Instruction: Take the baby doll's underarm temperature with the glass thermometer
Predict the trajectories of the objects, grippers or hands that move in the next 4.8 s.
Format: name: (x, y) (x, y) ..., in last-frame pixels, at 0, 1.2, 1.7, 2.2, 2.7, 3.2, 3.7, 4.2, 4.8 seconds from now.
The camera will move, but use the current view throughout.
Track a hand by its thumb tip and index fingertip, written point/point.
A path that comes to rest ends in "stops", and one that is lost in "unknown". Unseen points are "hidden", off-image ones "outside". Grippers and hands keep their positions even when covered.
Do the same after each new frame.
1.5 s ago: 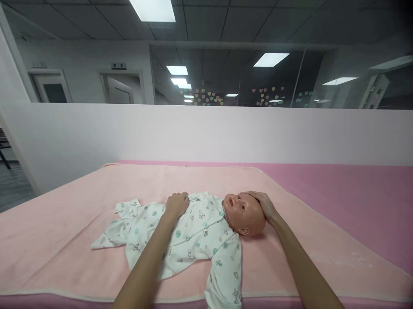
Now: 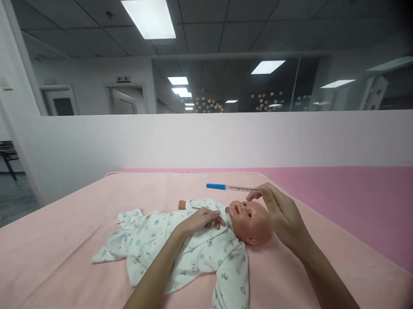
glass thermometer with blue end: (235, 188) (284, 266) stops
left hand: (218, 209)/(221, 222) (209, 200)/(206, 202) (213, 203)/(212, 202) (219, 217)/(221, 214) (219, 217)/(222, 214) (219, 221)/(221, 211) (218, 220)/(219, 209) (216, 218)/(217, 211) (217, 219)/(222, 213)
right hand: (264, 188)/(252, 199) (314, 281)/(305, 272) (220, 225)/(214, 223) (221, 219)/(218, 216) (221, 218)/(217, 215) (220, 218)/(216, 210) (219, 221)/(216, 218) (221, 221)/(216, 217) (224, 219)/(219, 217)

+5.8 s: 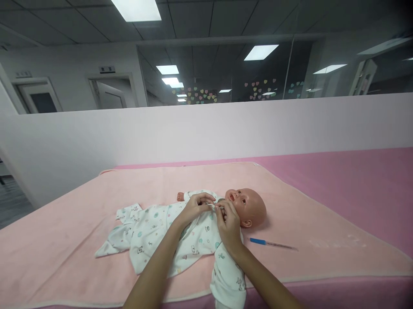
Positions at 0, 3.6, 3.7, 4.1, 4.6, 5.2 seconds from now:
left hand: (215, 208)/(217, 200) (213, 217)/(216, 209) (208, 219)/(213, 207) (199, 217)/(205, 203) (196, 217)/(201, 202) (198, 215)/(204, 204)

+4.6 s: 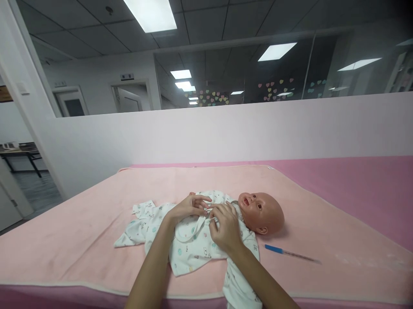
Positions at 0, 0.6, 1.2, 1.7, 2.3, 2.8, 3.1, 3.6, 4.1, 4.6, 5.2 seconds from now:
left hand: (208, 216)/(213, 202) (211, 215)/(217, 204) (209, 220)/(216, 205) (208, 220)/(215, 207) (207, 220)/(213, 213) (209, 220)/(211, 213) (216, 226)/(210, 218) (197, 240)/(204, 225) (197, 221)/(198, 221) (195, 235)/(199, 218) (195, 227)/(199, 219)
right hand: (215, 220)/(211, 220) (214, 212)/(209, 213) (215, 213)/(209, 214) (217, 214)/(211, 212) (215, 211)/(211, 211) (214, 210)/(211, 208) (215, 209)/(212, 207) (219, 209)/(213, 208) (201, 228)/(196, 228) (204, 235)/(199, 230) (202, 224)/(199, 227)

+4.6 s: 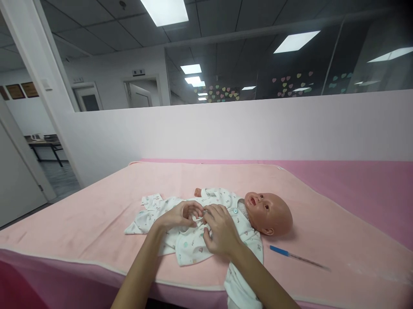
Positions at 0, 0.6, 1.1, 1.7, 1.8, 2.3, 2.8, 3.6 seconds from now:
left hand: (199, 229)/(204, 213) (200, 221)/(203, 214) (202, 215)/(205, 217) (204, 231)/(205, 220) (204, 231)/(205, 221) (203, 233)/(205, 221) (205, 226)/(202, 224) (202, 231)/(206, 216)
right hand: (208, 229)/(203, 224) (206, 219)/(203, 221) (207, 219)/(204, 223) (208, 221)/(205, 223) (208, 221)/(204, 224) (208, 219)/(204, 222) (210, 218)/(206, 221) (211, 216)/(207, 219)

